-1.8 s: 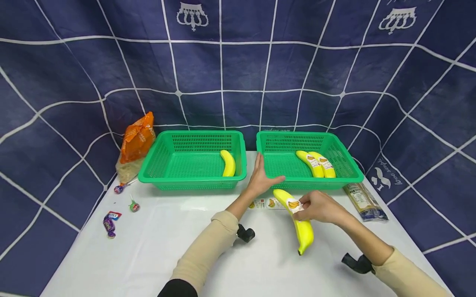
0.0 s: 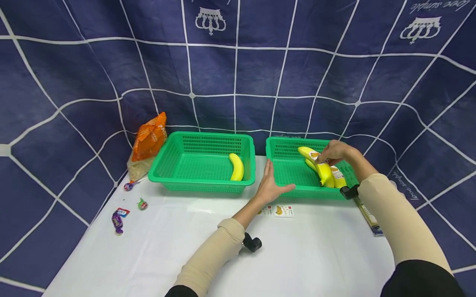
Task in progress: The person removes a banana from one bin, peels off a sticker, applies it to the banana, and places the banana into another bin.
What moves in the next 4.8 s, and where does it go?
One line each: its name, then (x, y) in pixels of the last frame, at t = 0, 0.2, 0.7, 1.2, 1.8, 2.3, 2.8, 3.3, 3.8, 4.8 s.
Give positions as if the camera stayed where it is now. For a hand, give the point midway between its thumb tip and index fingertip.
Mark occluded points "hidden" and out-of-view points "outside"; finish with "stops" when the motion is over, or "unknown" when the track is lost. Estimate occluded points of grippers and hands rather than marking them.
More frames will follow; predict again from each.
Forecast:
yellow banana: (319, 163) (317, 163) (313, 163) (311, 170) stops
right hand: (316, 163) (316, 164) (313, 163) (311, 170) stops

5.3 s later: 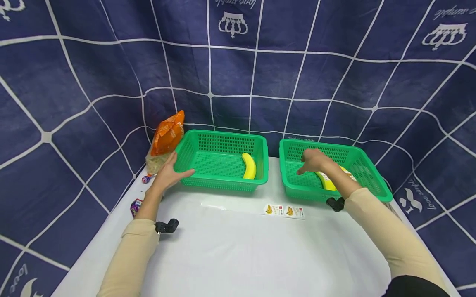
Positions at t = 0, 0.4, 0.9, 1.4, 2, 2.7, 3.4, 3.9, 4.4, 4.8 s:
yellow banana: (250, 166) (250, 166) (250, 166) (250, 166) (250, 166) (248, 168) (247, 165) (247, 161) (251, 158) (260, 159)
right hand: (299, 169) (280, 165) (252, 160) (242, 161) (242, 154) (244, 164) (243, 159) (244, 153) (247, 149) (257, 150)

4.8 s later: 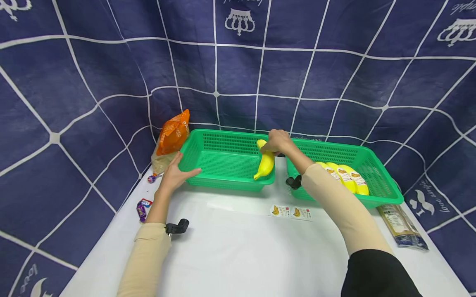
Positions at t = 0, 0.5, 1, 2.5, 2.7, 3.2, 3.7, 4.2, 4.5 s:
yellow banana: (267, 159) (281, 175) (289, 212) (286, 251) stops
right hand: (264, 151) (280, 166) (285, 205) (284, 244) stops

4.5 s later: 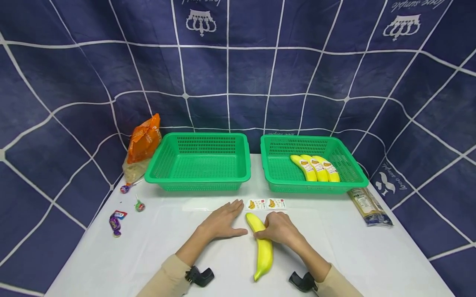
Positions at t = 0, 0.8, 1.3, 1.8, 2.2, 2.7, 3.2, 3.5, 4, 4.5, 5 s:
white sticker with banana picture: (257, 204) (257, 204) (257, 204) (257, 204) (253, 204) (253, 204) (253, 204) (254, 204) (255, 205) (261, 205) (268, 203)
right hand: (258, 239) (261, 218) (250, 208) (247, 207) (248, 208) (248, 207) (248, 204) (249, 203) (253, 206) (258, 205) (265, 199)

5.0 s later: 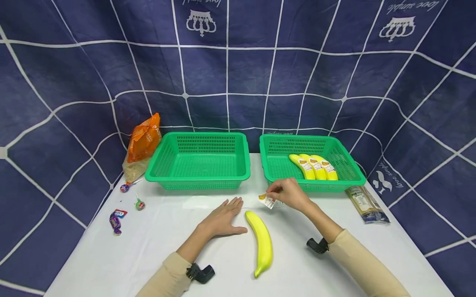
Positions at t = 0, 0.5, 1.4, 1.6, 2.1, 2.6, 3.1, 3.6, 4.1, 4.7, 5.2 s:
white sticker with banana picture: (267, 200) (265, 207) (267, 215) (267, 218) (262, 226) (261, 230) stops
right hand: (264, 197) (263, 203) (265, 211) (265, 214) (262, 222) (262, 228) (262, 228) (262, 228) (262, 229) (263, 237) (262, 231)

